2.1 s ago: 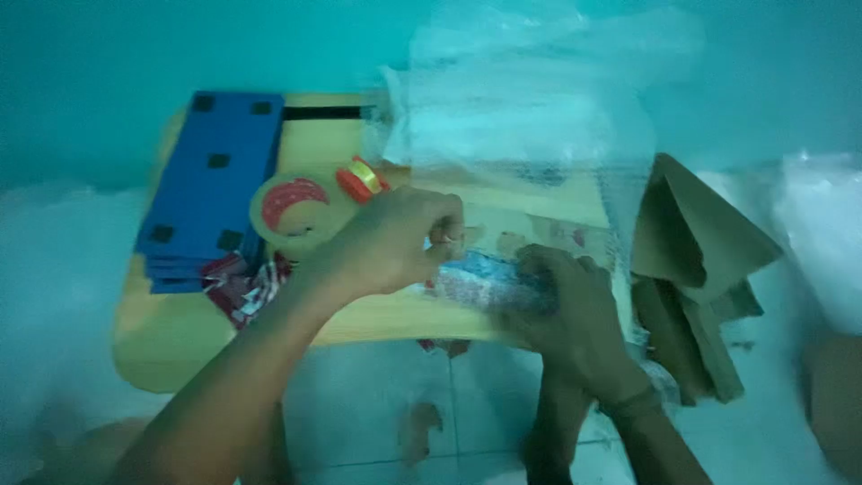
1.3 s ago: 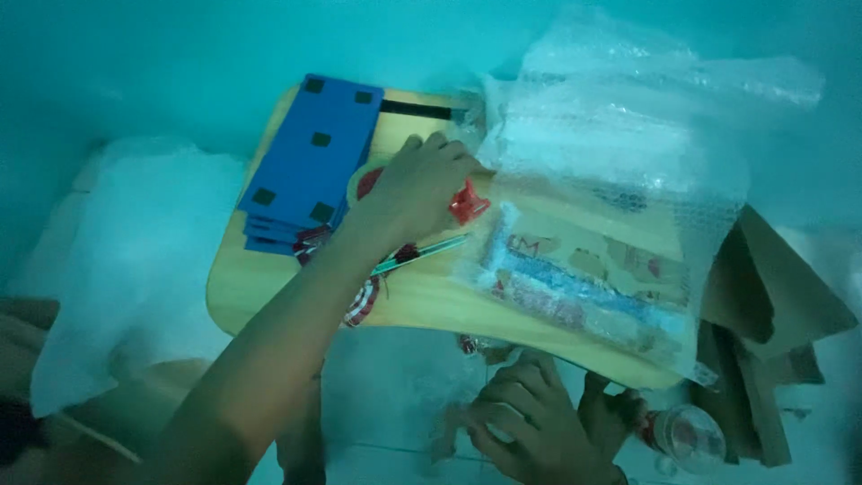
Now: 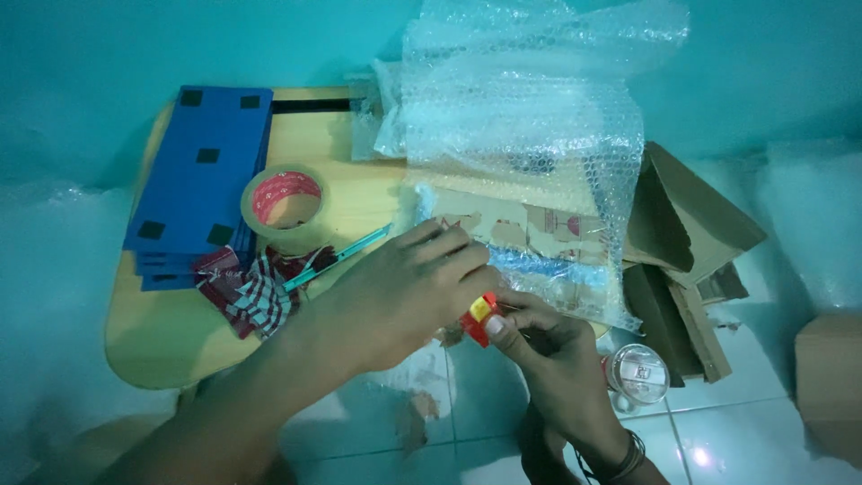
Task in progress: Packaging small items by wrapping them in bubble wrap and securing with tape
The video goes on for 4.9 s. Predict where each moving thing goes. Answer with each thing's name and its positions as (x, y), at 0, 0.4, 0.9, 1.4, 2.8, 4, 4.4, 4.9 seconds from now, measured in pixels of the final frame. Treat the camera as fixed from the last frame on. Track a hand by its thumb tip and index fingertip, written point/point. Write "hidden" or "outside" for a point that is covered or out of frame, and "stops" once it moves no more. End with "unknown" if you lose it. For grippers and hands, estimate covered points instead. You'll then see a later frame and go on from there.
red tape dispenser: (478, 317) (456, 295) (458, 297) (454, 295) (357, 163) stops
strip of clear tape: hidden hidden hidden (510, 322) (477, 297) (460, 252) (456, 245) hidden
left hand: (442, 317)/(488, 286) (422, 304)/(460, 256) (434, 302)/(464, 253) (439, 321)/(455, 264) (462, 282)/(457, 290) (443, 251)/(441, 246) (436, 224)/(443, 220) (455, 205)/(458, 199)
right hand: (493, 328)/(487, 339) (503, 333)/(505, 349) (510, 337)/(508, 347) (521, 330)/(544, 351) (507, 321)/(498, 297) (462, 287)/(478, 240) (467, 288)/(484, 216) (572, 305)/(589, 261)

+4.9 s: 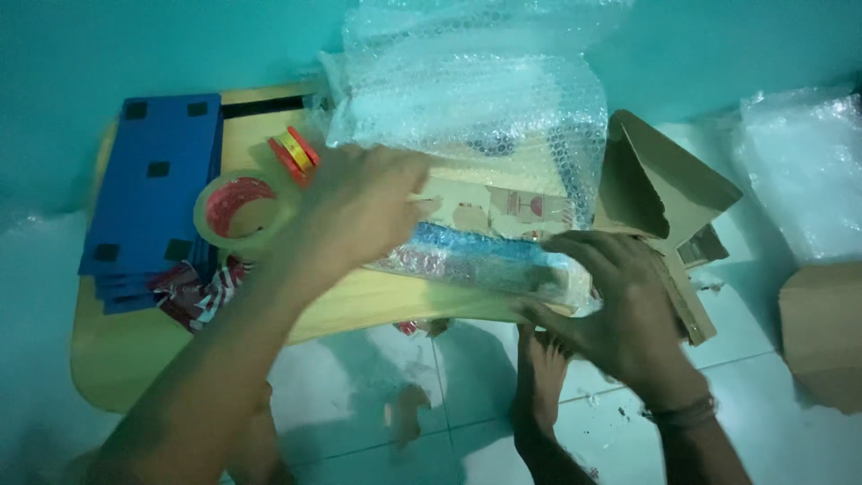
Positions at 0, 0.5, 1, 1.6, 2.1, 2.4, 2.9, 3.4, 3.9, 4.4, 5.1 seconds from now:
red tape dispenser: (295, 156) (316, 170) (316, 171) (333, 181) (377, 269) (375, 262) (389, 273) (401, 287) (399, 292) (410, 296) (407, 299)
left hand: (411, 201)/(414, 195) (320, 163)/(308, 146) (303, 210)/(317, 125) (319, 204)/(333, 160) (355, 254)/(381, 220) (367, 264)/(382, 228) (374, 282)/(408, 225) (378, 298)/(410, 251) (395, 313)/(413, 263) (408, 338)/(423, 270) (400, 334)/(422, 274)
right hand: (540, 292)/(553, 246) (559, 290)/(546, 264) (561, 298)/(552, 265) (536, 278)/(521, 256) (400, 291)/(422, 250) (407, 301)/(417, 291) (456, 298)/(471, 321) (464, 314)/(477, 332) (470, 314)/(479, 328) (463, 323)/(491, 336) (469, 330)/(509, 349)

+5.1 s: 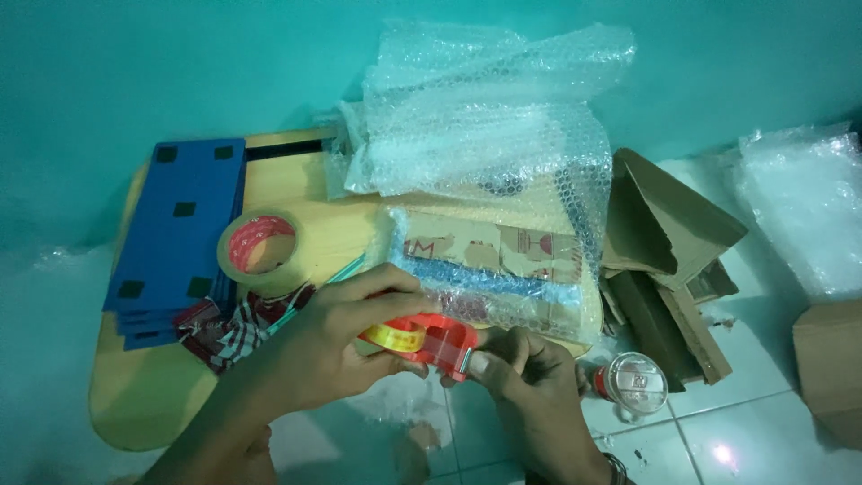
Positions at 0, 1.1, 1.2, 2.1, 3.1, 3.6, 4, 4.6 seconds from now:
red tape dispenser: (423, 338) (413, 325) (420, 329) (432, 326) (451, 330) (459, 334) (456, 333) (471, 341)
left hand: (413, 369)/(435, 310) (413, 354)/(426, 299) (408, 351)/(427, 300) (435, 371)/(404, 324) (456, 369)/(393, 349) (457, 370)/(396, 348) (456, 373)/(459, 325) (473, 374)/(447, 348)
right hand: (479, 365)/(520, 384) (519, 349)/(541, 377) (515, 348)/(542, 371) (558, 329)/(571, 332) (554, 317)/(561, 324) (562, 323)/(567, 334) (566, 318)/(568, 330) (542, 328)/(556, 341)

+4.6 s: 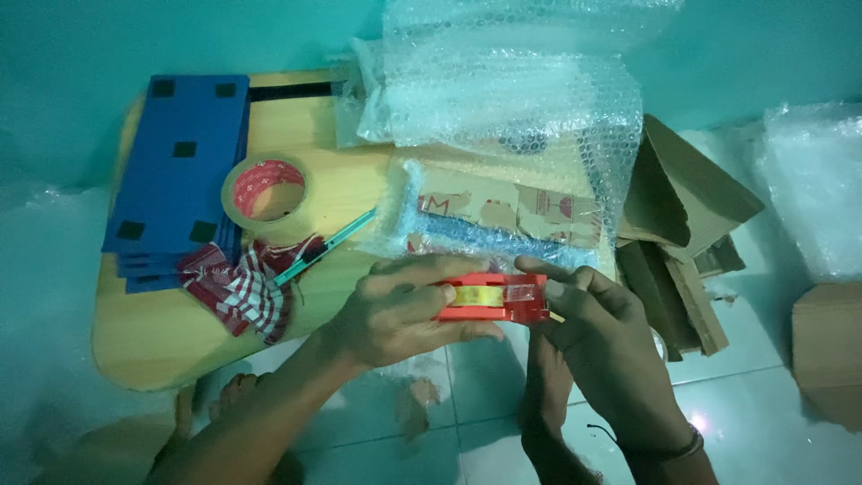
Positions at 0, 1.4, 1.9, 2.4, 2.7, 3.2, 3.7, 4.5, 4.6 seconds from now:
red tape dispenser: (490, 298) (496, 296) (502, 294) (502, 293) (508, 332) (504, 332) (499, 331) (454, 286) (442, 274)
strip of clear tape: hidden (563, 306) (569, 302) hidden hidden hidden hidden (598, 284) (596, 289)
left hand: (491, 330)/(467, 303) (490, 318)/(479, 301) (489, 323)/(496, 304) (490, 326)/(474, 292) (499, 369)/(465, 333) (485, 373)/(470, 326) (491, 363)/(454, 331) (451, 328)/(386, 279) (437, 312)/(384, 263)
right hand: (563, 288)/(576, 302) (514, 302)/(515, 293) (513, 305)/(526, 300) (576, 287)/(545, 283) (584, 331)/(593, 346) (579, 335)/(584, 338) (564, 338)/(579, 346) (625, 292)/(610, 286) (618, 287)/(605, 284)

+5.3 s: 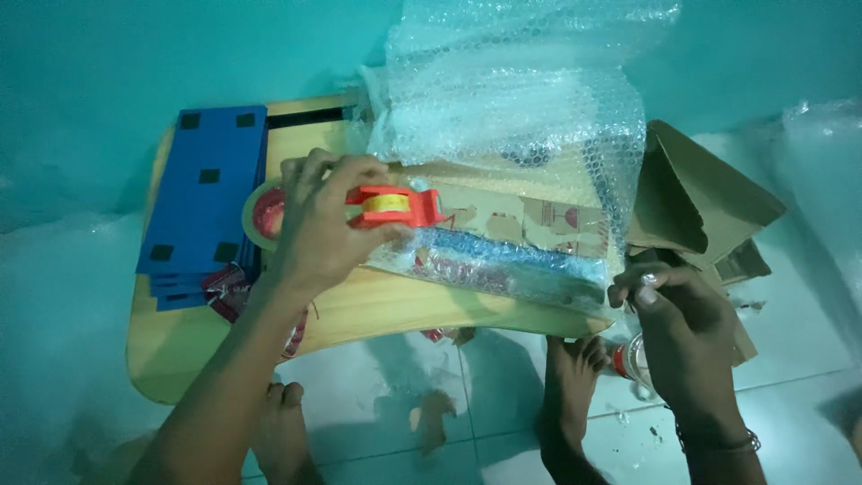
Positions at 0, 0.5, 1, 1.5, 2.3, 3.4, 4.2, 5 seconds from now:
red tape dispenser: (397, 207) (373, 177) (371, 178) (370, 181) (383, 185) hidden (414, 188) (353, 168)
strip of clear tape: (642, 284) (634, 284) (633, 283) (635, 284) (629, 284) (625, 275) (617, 275) (607, 282)
left hand: (410, 237)/(384, 174) (373, 207)/(348, 151) (346, 205)/(356, 139) (348, 147)/(322, 164) (357, 154)/(359, 166) (420, 167)/(411, 180) (406, 177)/(413, 167) (337, 180)/(358, 164)
right hand: (643, 300)/(646, 288) (632, 304)/(634, 289) (631, 302)/(630, 288) (639, 301)/(633, 287) (632, 300)/(626, 288) (631, 288)/(621, 280) (628, 288)/(615, 276) (619, 288)/(613, 277)

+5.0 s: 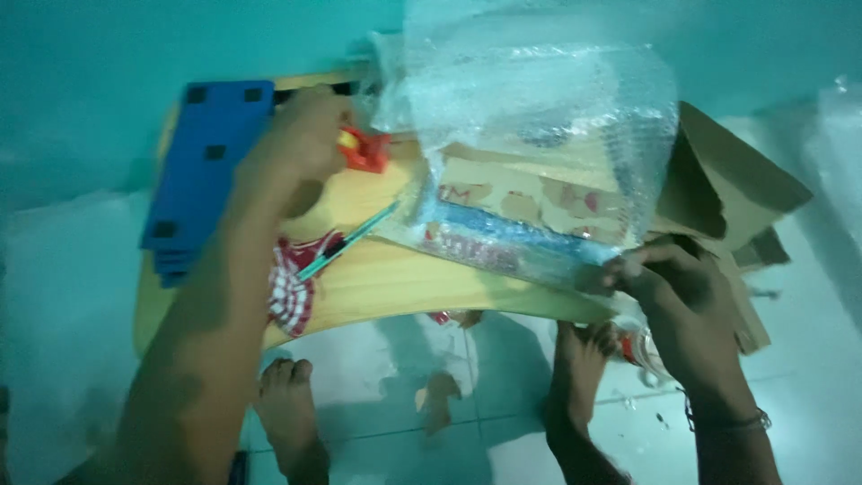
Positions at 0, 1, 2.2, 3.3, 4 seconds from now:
strip of clear tape: (621, 267) (643, 288) (624, 260) (611, 243) hidden
left hand: (343, 160)/(364, 144) (640, 289)/(658, 282) (609, 258)/(588, 261) (592, 238)/(591, 218) (524, 199)/(500, 210)
right hand: (634, 273)/(628, 261) (641, 329)/(633, 296) (613, 275)/(630, 241) (598, 283)/(628, 238) (580, 296)/(621, 241)

